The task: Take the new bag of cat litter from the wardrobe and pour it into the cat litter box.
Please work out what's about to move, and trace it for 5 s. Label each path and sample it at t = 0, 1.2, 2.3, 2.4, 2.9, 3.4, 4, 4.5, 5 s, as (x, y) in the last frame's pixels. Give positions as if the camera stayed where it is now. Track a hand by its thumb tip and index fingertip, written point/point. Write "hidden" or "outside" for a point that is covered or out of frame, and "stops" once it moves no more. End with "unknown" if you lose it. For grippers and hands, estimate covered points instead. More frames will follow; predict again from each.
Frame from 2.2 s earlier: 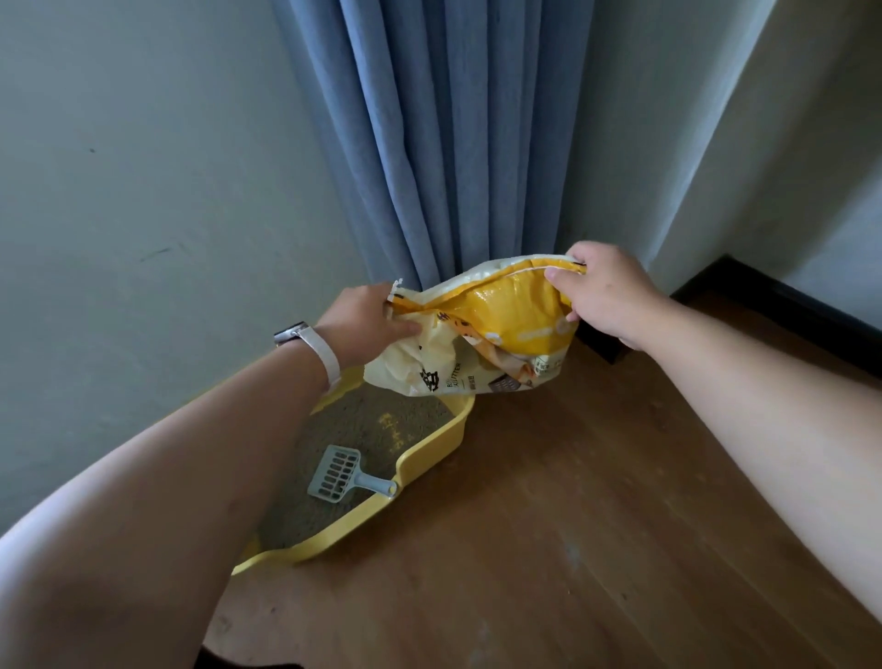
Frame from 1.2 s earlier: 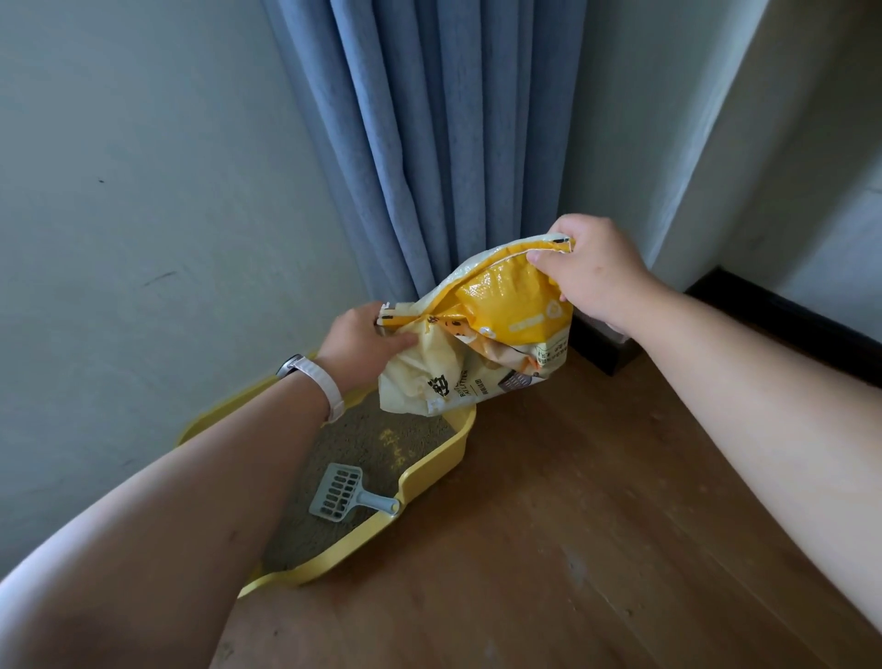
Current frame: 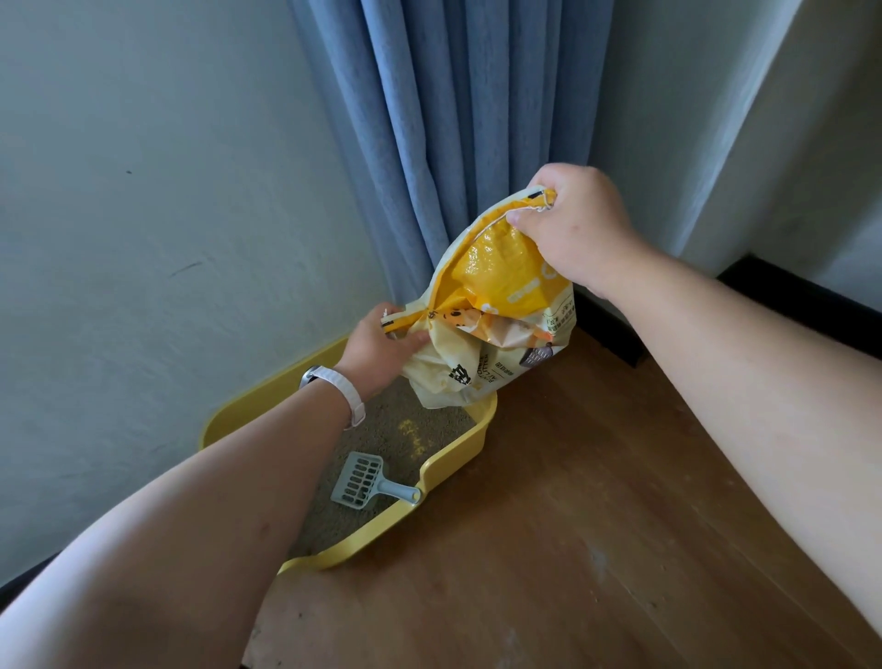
yellow and white cat litter bag: (489, 306) (452, 311) (428, 299) (424, 299) (412, 299) (403, 290) (360, 292) (397, 322) (461, 289)
left hand: (432, 325)/(414, 321) (397, 339)/(381, 339) (381, 342)/(375, 335) (380, 340)/(373, 332) (374, 348)/(366, 342) (368, 341)/(362, 336) (327, 346)/(320, 339) (360, 376)/(352, 371) (406, 337)/(403, 335)
right hand: (509, 204)/(525, 208) (451, 207)/(472, 210) (428, 198)/(448, 201) (423, 197)/(444, 202) (396, 190)/(422, 195) (381, 188)/(401, 187) (340, 197)/(363, 195) (380, 222)/(402, 222) (461, 179)/(481, 178)

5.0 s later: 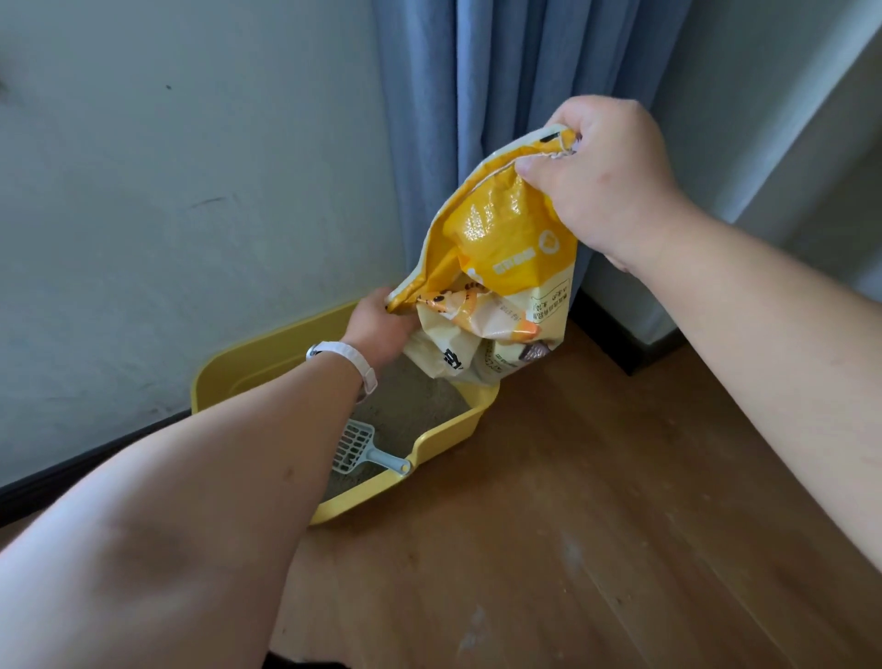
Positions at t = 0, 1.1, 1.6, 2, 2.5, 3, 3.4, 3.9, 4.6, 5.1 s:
yellow and white cat litter bag: (492, 265) (479, 280) (534, 300) (548, 351) (566, 383) (576, 385) (605, 378) (654, 369) (721, 381) (731, 376)
left hand: (423, 307)/(420, 305) (407, 314)/(407, 314) (444, 293)/(438, 288) (488, 285)/(492, 290) (546, 307)/(546, 287) (553, 242)/(550, 254) (591, 237)/(592, 244) (675, 276)/(641, 246) (596, 299)/(594, 297) (620, 279)/(622, 277)
right hand: (521, 147)/(539, 151) (524, 171)/(540, 174) (653, 233)/(662, 240) (668, 370)/(702, 386) (584, 331)/(607, 341) (676, 392)/(691, 404) (631, 380)/(632, 324) (651, 288)/(666, 314) (846, 334)/(845, 345) outside

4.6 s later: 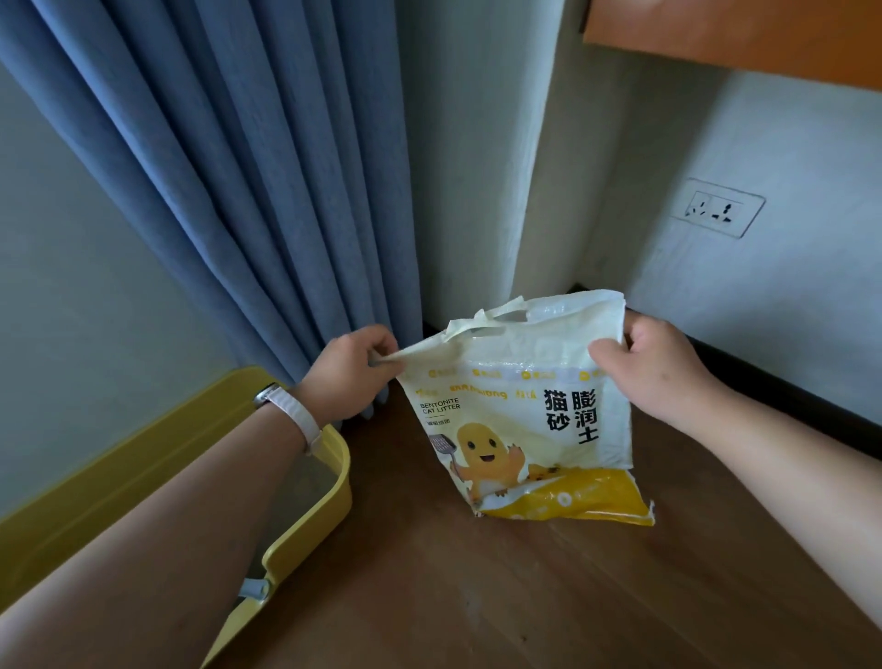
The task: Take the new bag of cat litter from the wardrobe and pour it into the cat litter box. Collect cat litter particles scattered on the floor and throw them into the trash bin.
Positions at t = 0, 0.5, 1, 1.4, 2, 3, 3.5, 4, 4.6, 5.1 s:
yellow and white cat litter bag: (526, 410) (531, 403) (431, 287) (27, 203) outside outside outside stops
left hand: (401, 359)/(397, 359) (414, 337)/(418, 333) (269, 196)/(290, 197) outside unknown
right hand: (599, 347)/(601, 357) (624, 325)/(631, 343) (527, 156)/(534, 186) outside unknown

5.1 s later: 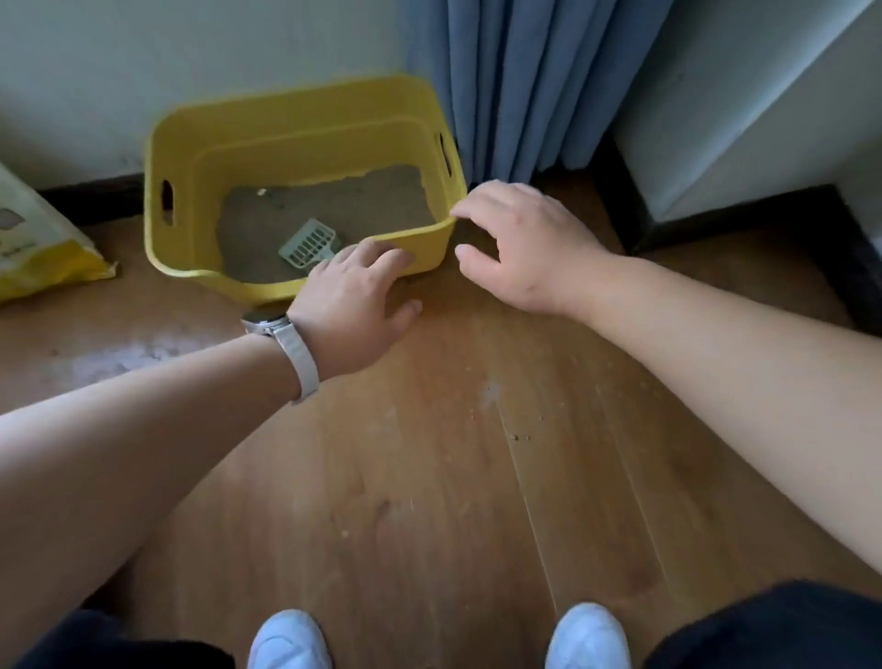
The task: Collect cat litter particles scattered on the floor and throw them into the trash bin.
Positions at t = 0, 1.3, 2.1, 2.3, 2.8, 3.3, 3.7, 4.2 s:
small bunch of cat litter particles: hidden (515, 436) (505, 432) (507, 433) (499, 423) stops
left hand: (416, 300)/(405, 258) (490, 471)/(487, 410) (492, 463)/(503, 403) (488, 480)/(499, 420) (476, 490)/(480, 433) (506, 483)/(501, 418) (479, 478)/(488, 419) (448, 393)/(465, 396)
right hand: (459, 243)/(451, 210) (511, 464)/(524, 415) (498, 481)/(510, 435) (505, 485)/(515, 440) (493, 476)/(501, 431) (507, 458)/(512, 412) (527, 453)/(525, 426) (500, 429)/(506, 428)

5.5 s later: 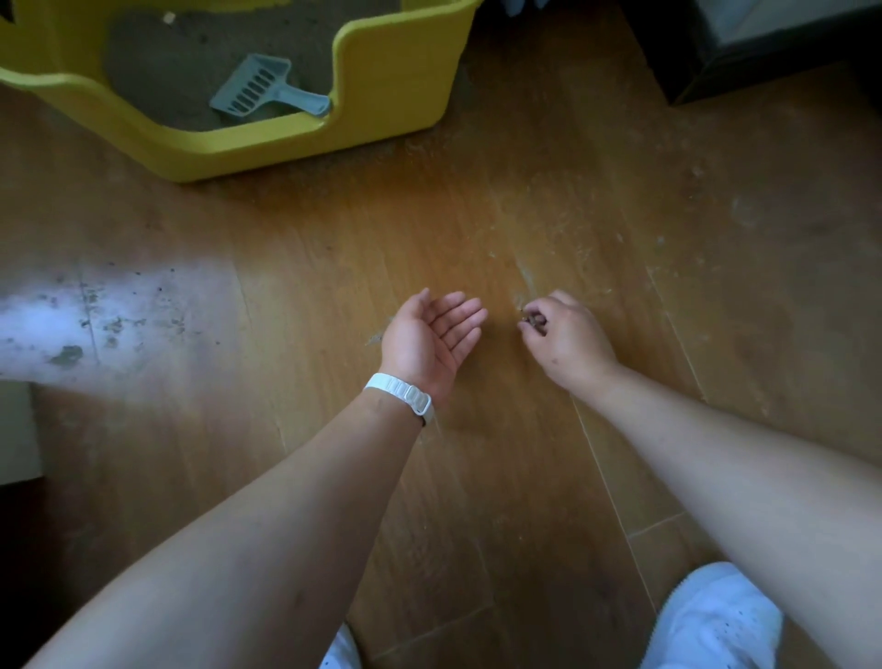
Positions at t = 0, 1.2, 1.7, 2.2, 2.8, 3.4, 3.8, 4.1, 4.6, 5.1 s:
small bunch of cat litter particles: (524, 319) (455, 336) (454, 338) (454, 328) (467, 324) (467, 330) stops
left hand: (430, 297)/(466, 301) (441, 305)/(478, 301) (441, 307)/(478, 301) (440, 294)/(475, 291) (453, 289)/(491, 288) (453, 295)/(492, 293) stops
right hand: (521, 322)/(525, 315) (529, 309)/(532, 308) (522, 308)/(523, 313) (498, 294)/(497, 303) (564, 329)/(563, 334) (542, 331)/(544, 330) (549, 325)/(550, 335) (499, 327)/(498, 334) (550, 324)/(544, 319) (545, 332)/(545, 339)

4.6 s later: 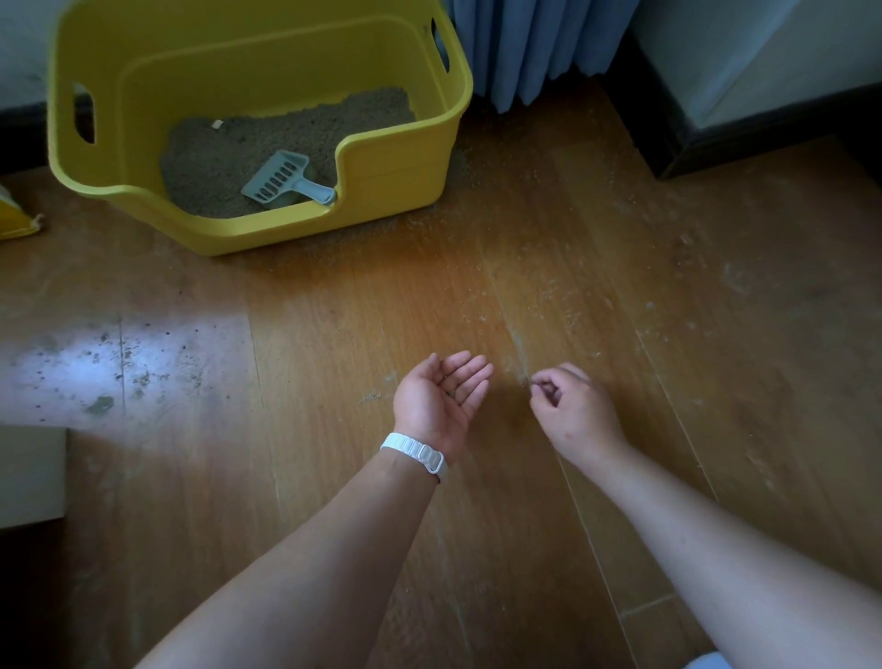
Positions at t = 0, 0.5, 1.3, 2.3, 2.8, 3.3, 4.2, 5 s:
left hand: (439, 360)/(475, 359) (440, 363)/(475, 362) (437, 367)/(472, 368) (440, 369)/(474, 369) (442, 373)/(476, 373) (437, 369)/(470, 369) (444, 371)/(477, 371) (442, 375)/(474, 377)
right hand: (536, 386)/(531, 381) (533, 393)/(534, 400) (531, 389)/(532, 394) (542, 395)/(543, 396) (534, 390)/(534, 399) (467, 403)/(468, 408) (535, 374)/(535, 384) (511, 398)/(510, 399)

